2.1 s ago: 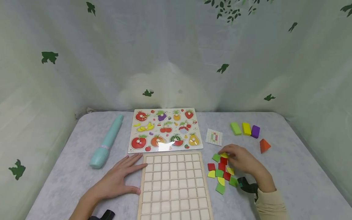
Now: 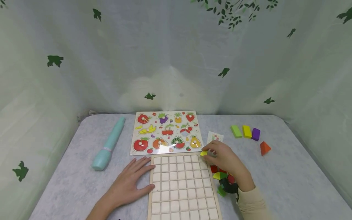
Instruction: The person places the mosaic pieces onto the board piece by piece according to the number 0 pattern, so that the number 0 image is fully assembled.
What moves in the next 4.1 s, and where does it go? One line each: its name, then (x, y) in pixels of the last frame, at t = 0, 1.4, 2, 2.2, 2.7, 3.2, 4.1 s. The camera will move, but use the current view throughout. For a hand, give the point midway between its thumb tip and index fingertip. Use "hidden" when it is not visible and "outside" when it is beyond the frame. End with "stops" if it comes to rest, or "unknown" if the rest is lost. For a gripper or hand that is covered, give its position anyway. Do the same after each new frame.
yellow quarter-circle tile: (203, 153) (173, 168) stops
right hand: (197, 156) (168, 169) (186, 163) (195, 160) (209, 158) (215, 159) (214, 159)

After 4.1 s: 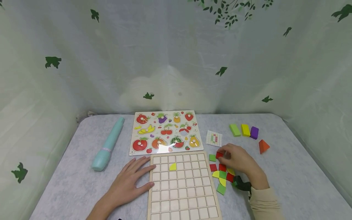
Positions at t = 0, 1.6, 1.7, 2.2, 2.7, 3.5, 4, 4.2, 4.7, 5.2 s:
red square tile: (219, 155) (180, 166) stops
yellow quarter-circle tile: (231, 172) (231, 172) (231, 172) hidden hidden (229, 169) (226, 163) (228, 161) (229, 158) (224, 156)
right hand: (213, 157) (174, 166) (174, 166) (184, 162) (202, 159) (222, 166) (219, 162) (221, 162) (226, 158) (218, 157)

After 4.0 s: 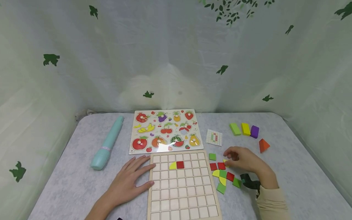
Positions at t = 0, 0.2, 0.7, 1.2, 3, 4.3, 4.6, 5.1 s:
yellow quarter-circle tile: (226, 162) (228, 161) (230, 157) (224, 155) (187, 164) stops
right hand: (219, 161) (221, 162) (226, 158) (218, 157) (182, 165) (207, 157) (212, 161) (215, 163)

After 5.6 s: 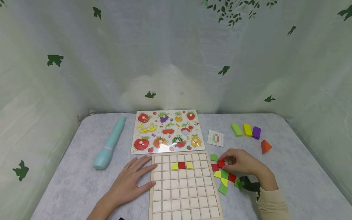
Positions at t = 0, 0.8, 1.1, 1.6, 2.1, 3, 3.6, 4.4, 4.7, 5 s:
red square tile: (221, 164) (198, 168) (193, 170) (191, 173) stops
red square tile: (215, 167) hidden hidden hidden hidden (215, 167) (215, 166) (203, 173) (196, 178) (192, 182)
right hand: (215, 165) (192, 169) (187, 172) (185, 175) (189, 172) (209, 167) (209, 167) (197, 174) (190, 179) (185, 183)

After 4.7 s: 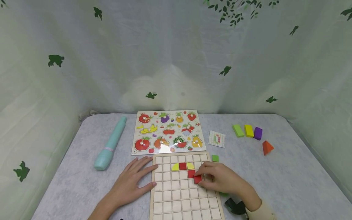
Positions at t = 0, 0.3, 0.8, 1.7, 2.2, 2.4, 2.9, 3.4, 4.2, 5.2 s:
red square tile: (234, 179) (234, 179) (234, 179) (234, 179) (233, 166) (233, 166) (225, 165) (210, 172) (194, 193) (194, 193)
right hand: (191, 180) (186, 184) (189, 183) (222, 172) (225, 167) (226, 168) (219, 166) (203, 174) (187, 194) (211, 163)

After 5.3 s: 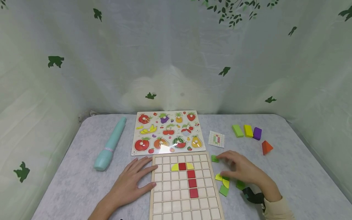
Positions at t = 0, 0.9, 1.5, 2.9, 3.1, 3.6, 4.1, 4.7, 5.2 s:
yellow quarter-circle tile: (218, 177) (218, 170) (218, 169) (194, 191) (192, 194) (195, 203) stops
right hand: (212, 167) (211, 171) (211, 170) (188, 192) (187, 195) (189, 203) (188, 202) (205, 164) (208, 161)

